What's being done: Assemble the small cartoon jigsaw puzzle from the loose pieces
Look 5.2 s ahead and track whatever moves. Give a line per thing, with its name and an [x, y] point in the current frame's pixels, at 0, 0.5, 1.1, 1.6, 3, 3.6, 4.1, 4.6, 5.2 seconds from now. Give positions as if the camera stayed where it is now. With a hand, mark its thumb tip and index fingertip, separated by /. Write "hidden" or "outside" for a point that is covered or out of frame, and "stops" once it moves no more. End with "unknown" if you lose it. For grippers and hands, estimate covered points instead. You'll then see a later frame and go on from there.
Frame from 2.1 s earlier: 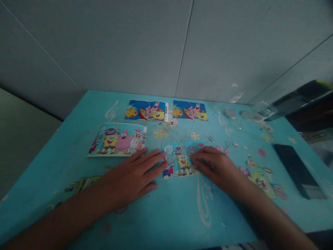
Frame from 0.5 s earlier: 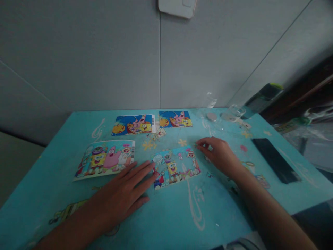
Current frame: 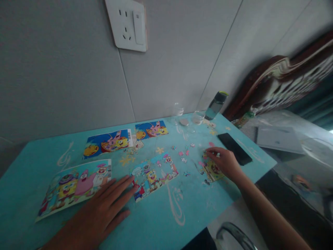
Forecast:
yellow and pink puzzle piece: hidden hidden [204, 152] [193, 153] [161, 174] [160, 173] [187, 182] [190, 182] [192, 181]
right hand: [208, 151]/[206, 150] [218, 152]/[217, 151] [207, 155]/[205, 153] [193, 157]/[192, 157] [163, 173]/[161, 177] [162, 172]/[159, 176] [191, 182]/[186, 184] [196, 182]/[191, 183] [203, 157]/[203, 156]

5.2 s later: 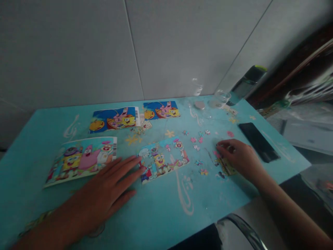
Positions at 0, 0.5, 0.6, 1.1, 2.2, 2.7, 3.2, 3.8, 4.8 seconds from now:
yellow patterned puzzle piece: [217, 149] [220, 146] [217, 145] [218, 146] [167, 158] [165, 159] stops
right hand: [219, 148]/[218, 147] [220, 148]/[221, 147] [220, 148]/[219, 146] [220, 148]/[221, 148] [171, 160]/[167, 162] [173, 159]/[167, 159] [216, 163]/[212, 159] [218, 172]/[212, 170] [221, 156]/[219, 156]

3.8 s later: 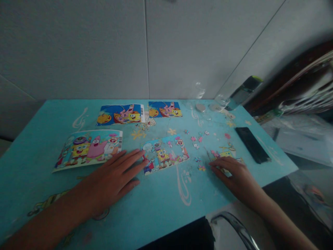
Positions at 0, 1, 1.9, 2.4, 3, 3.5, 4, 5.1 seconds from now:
yellow and pink puzzle piece: [201, 168] [201, 168] [201, 168] [201, 168] [173, 148] [176, 147] [180, 143] [167, 149]
right hand: [215, 169]/[210, 166] [219, 155]/[217, 155] [206, 170]/[203, 169] [205, 170]/[201, 169] [175, 150]/[172, 152] [177, 150]/[176, 151] [182, 144]/[178, 143] [170, 150]/[167, 148]

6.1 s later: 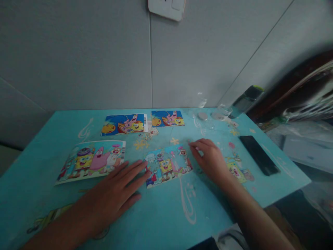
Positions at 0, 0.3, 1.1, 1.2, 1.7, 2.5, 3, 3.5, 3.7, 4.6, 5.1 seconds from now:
pink puzzle piece: [203, 149] [203, 149] [199, 148] [195, 152] [181, 164] [180, 164] [178, 166] [177, 168] stops
right hand: [192, 149]/[188, 148] [211, 143]/[210, 144] [201, 148]/[203, 149] [195, 153]/[195, 154] [183, 164]/[179, 165] [182, 163]/[180, 163] [180, 165]/[176, 166] [180, 165]/[176, 166] [180, 165]/[176, 166] [210, 146]/[208, 145] [210, 151]/[210, 153]

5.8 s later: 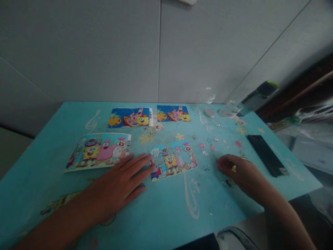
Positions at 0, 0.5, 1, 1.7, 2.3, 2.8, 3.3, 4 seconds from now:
pink puzzle piece: [219, 163] [218, 162] [184, 154] [182, 159] stops
right hand: [220, 165]/[219, 166] [219, 164]/[218, 166] [183, 157]/[183, 162] [184, 158]/[184, 163] [185, 161]/[182, 162] [196, 151]/[190, 151] [217, 140]/[214, 139] [204, 145]/[204, 145]

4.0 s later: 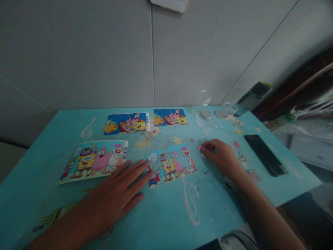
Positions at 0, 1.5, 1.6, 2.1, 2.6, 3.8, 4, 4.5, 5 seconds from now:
light pink puzzle piece: [200, 148] [192, 154] [192, 154] [190, 161] [189, 162] [184, 164] stops
right hand: [202, 148]/[202, 148] [195, 154]/[192, 154] [195, 154]/[191, 154] [193, 161]/[189, 162] [193, 163]/[189, 164] [190, 163]/[182, 163] [189, 163]/[180, 165] stops

